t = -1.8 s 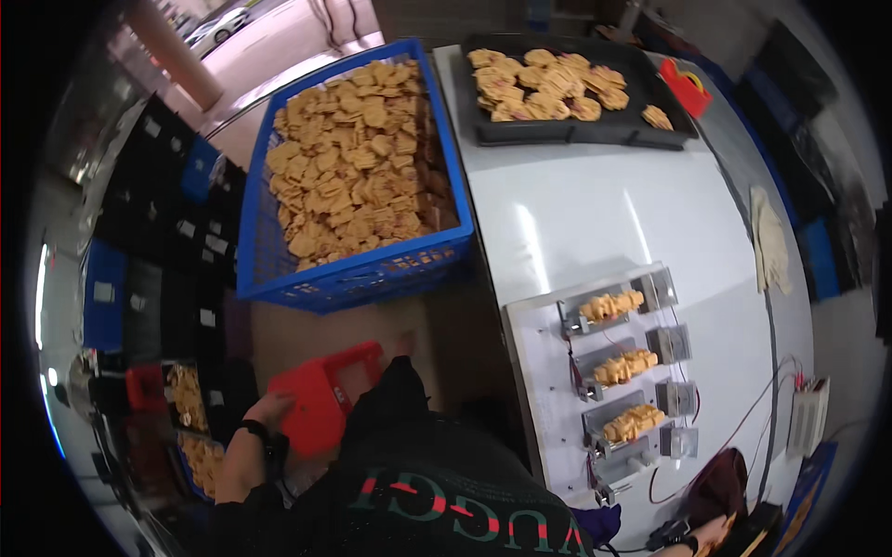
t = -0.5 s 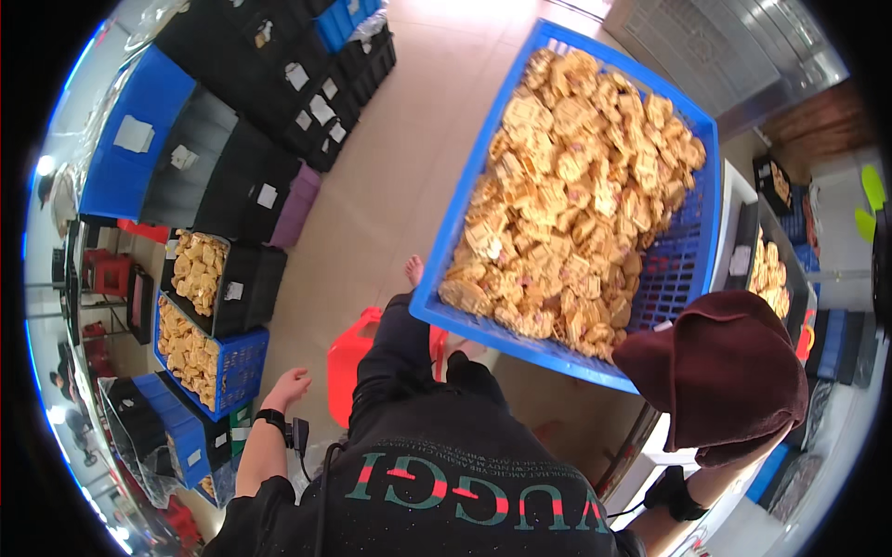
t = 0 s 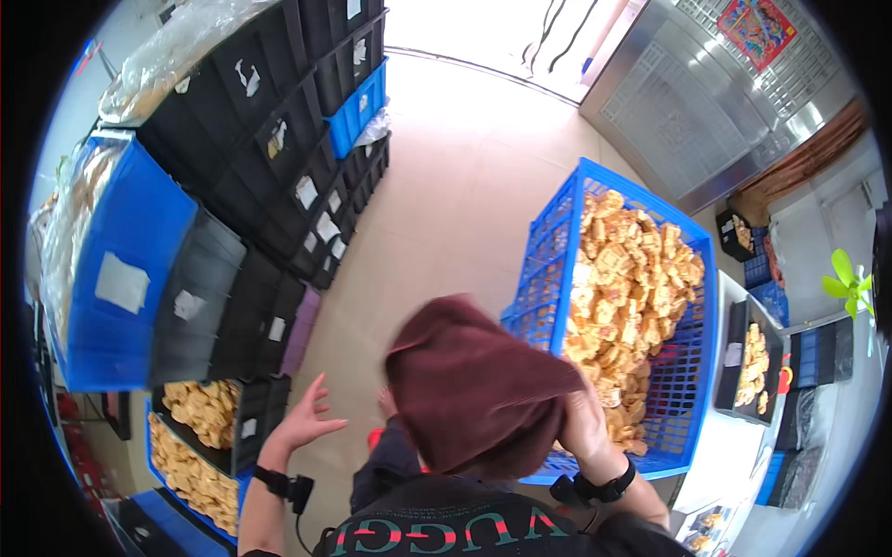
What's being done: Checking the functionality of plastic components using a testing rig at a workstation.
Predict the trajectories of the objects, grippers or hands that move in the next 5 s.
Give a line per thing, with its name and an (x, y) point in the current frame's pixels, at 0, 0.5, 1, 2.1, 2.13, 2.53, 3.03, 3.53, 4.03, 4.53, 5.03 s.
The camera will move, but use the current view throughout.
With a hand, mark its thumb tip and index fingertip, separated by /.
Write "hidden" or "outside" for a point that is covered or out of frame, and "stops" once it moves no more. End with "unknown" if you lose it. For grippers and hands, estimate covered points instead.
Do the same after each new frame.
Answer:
maroon cloth: (474, 390) (430, 236) (536, 104) (698, 145) (700, 148) (726, 174) (697, 223) (641, 246) (629, 291) (676, 329) (631, 218)
left hand: (345, 424)/(327, 381) (342, 238)/(349, 223) (424, 67)/(429, 67) (686, 127)/(696, 134) (692, 132)/(702, 140) (754, 185)/(755, 194) (722, 237)/(732, 246) (677, 232)/(673, 237) (658, 285)/(654, 297) (694, 320)/(686, 340) (657, 227)/(644, 232)
right hand: (571, 378)/(547, 361) (537, 263)/(531, 234) (605, 115)/(593, 111) (721, 172)/(723, 188) (723, 178)/(725, 195) (709, 117)/(698, 145) (609, 188)/(600, 199) (615, 214)/(613, 224) (615, 269)/(612, 271) (649, 331)/(636, 329) (615, 202)/(595, 211)

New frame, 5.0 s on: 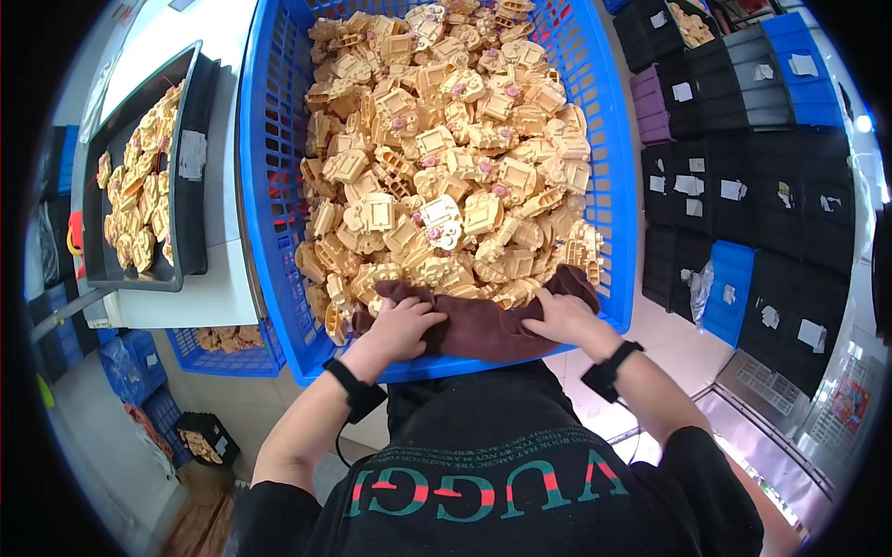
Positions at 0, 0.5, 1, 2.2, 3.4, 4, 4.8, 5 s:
maroon cloth: (481, 323) (482, 288) (477, 312) (501, 296) (434, 131) (403, 318) (414, 312) (413, 306)
left hand: (418, 341)/(443, 318) (411, 276)/(422, 256) (419, 338)/(424, 312) (453, 273)/(465, 275) (341, 142)/(351, 130) (329, 334)/(334, 326) (339, 331)/(342, 318) (346, 309)/(352, 301)
right hand: (527, 326)/(542, 297) (535, 238)/(541, 217) (541, 299)/(559, 291) (543, 237)/(522, 245) (543, 108)/(522, 107) (482, 281)/(479, 302) (470, 273)/(468, 289) (454, 260)/(447, 280)

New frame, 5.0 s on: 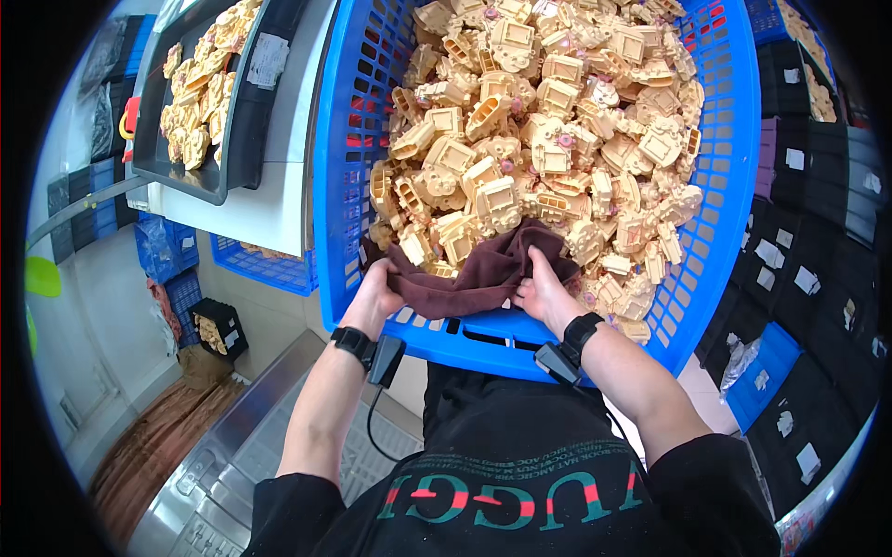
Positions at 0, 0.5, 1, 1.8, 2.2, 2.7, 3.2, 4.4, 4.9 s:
maroon cloth: (471, 278) (463, 272) (466, 221) (470, 70) outside (600, 256) (578, 299) (572, 283) (574, 263)
bunch of beige plastic parts: hidden (450, 228) (443, 158) outside outside hidden hidden hidden hidden
bunch of beige plastic parts: hidden hidden hidden hidden hidden hidden hidden (604, 244) (612, 217)
left hand: (400, 261)/(409, 253) (398, 249)/(411, 245) (404, 196)/(427, 188) (406, 44)/(433, 43) outside (439, 252)/(459, 232) (521, 272)/(527, 280) (542, 232)/(548, 239) (549, 206)/(563, 217)
right hand: (529, 246)/(514, 261) (533, 234)/(504, 253) (539, 170)/(497, 177) (556, 25)/(518, 30) outside (794, 298)/(770, 268) (661, 303)/(651, 311) (660, 270)/(629, 266) (671, 260)/(645, 243)

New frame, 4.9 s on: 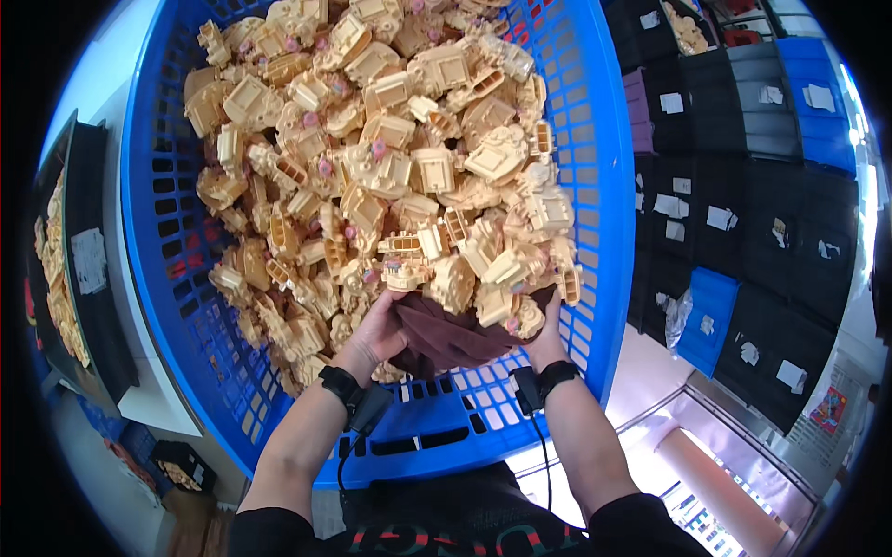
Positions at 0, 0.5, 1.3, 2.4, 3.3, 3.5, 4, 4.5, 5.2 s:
maroon cloth: (453, 337) (448, 325) (444, 297) (425, 69) (388, 426) (385, 391) (382, 362) (392, 386) (340, 393)
bunch of beige plastic parts: (477, 272) (477, 255) (476, 211) outside hidden hidden hidden hidden hidden
left hand: (402, 293)/(424, 294) (404, 264)/(430, 267) (388, 226)/(428, 229) outside/(363, 11) (245, 414)/(246, 379) (274, 391)/(276, 379) (295, 362)/(304, 360) (267, 411)/(262, 386) (252, 456)/(272, 434)
right hand: (559, 288)/(525, 278) (562, 283)/(526, 264) (538, 238)/(518, 228) (554, 28)/(489, 22) (565, 341)/(554, 361) (513, 343)/(506, 356) (480, 312)/(467, 324) (540, 361)/(550, 350) (364, 364)/(344, 368)

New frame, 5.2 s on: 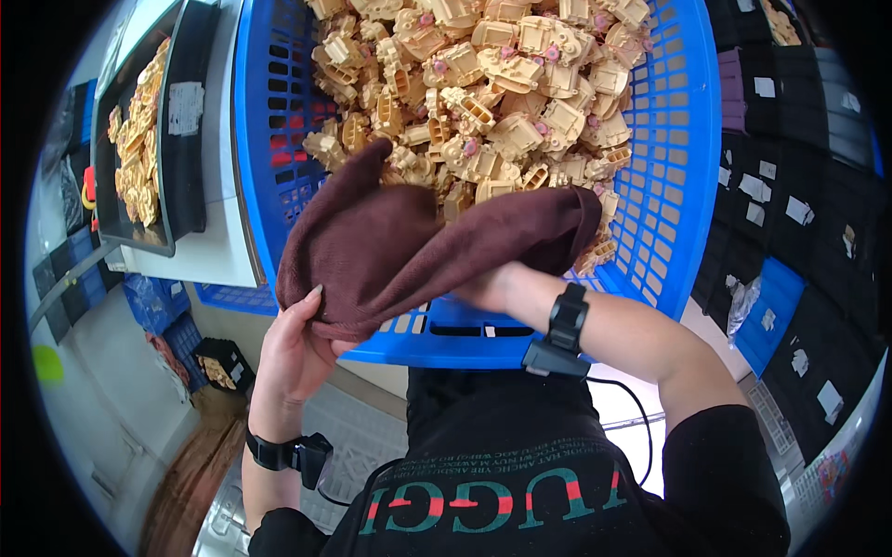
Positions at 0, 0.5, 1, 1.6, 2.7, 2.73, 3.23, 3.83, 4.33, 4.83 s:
maroon cloth: (418, 253) (456, 296) (465, 254) (471, 286) (456, 257) (458, 256) (459, 244) (456, 247) (460, 239) (466, 225)
bunch of beige plastic parts: hidden hidden hidden hidden hidden hidden hidden hidden (485, 190) (492, 165)
left hand: (308, 291)/(337, 274) (289, 363)/(307, 336) (350, 264)/(359, 260) (347, 294)/(370, 286) (347, 238)/(360, 245) (345, 235)/(357, 240) (361, 198)/(367, 207) (391, 227)/(378, 220) (400, 192)/(407, 201) (412, 165)/(427, 174)
right hand: (446, 239)/(426, 240) (616, 300)/(594, 285) (590, 238)/(582, 229) (610, 311)/(601, 309) (579, 233)/(558, 241) (579, 232)/(557, 241) (579, 201)/(550, 225) (572, 197)/(540, 210) (572, 172)/(536, 189) (569, 167)/(537, 185)

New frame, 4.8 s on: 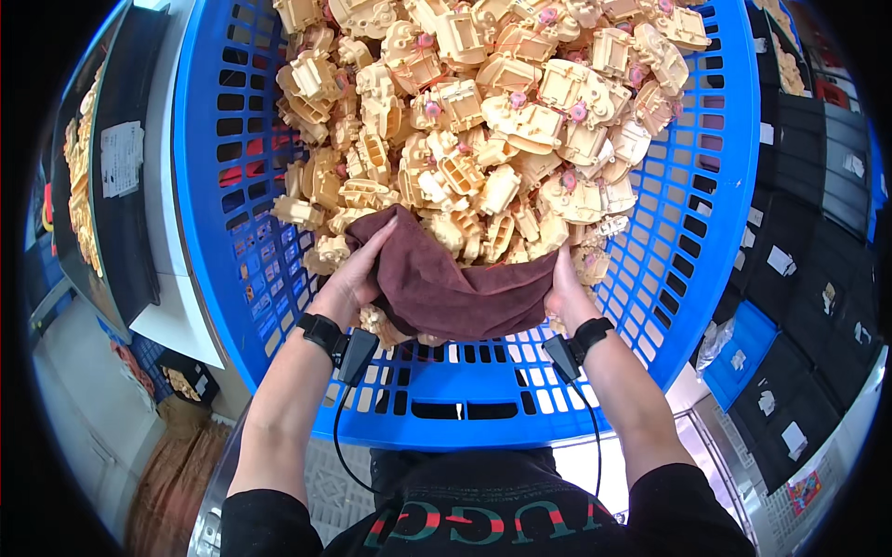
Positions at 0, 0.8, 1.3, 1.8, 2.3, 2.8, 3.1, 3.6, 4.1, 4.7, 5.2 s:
maroon cloth: (449, 290) (431, 240) (385, 32) (395, 59) (452, 393) (408, 299) (394, 365) (388, 315) (400, 303) (399, 304) (412, 302)
bunch of beige plastic parts: (481, 223) (458, 109) outside hidden hidden hidden hidden hidden hidden hidden hidden
left hand: (392, 225)/(407, 227) (344, 165)/(377, 170) outside (172, 89)/(232, 46) (278, 399)/(318, 383) (267, 334)/(282, 306) (319, 461)/(337, 459) (273, 358)/(280, 338) (344, 305)/(320, 280) (356, 275)/(333, 265) (373, 257)/(379, 253)
right hand: (566, 230)/(525, 240) (557, 148)/(502, 149) outside (726, 30)/(670, 26) (690, 384)/(655, 370) (502, 295)/(510, 275) (474, 281)/(491, 264) (474, 266)/(493, 259) (481, 260)/(490, 261) (472, 256)/(470, 266) (473, 241)/(444, 252)

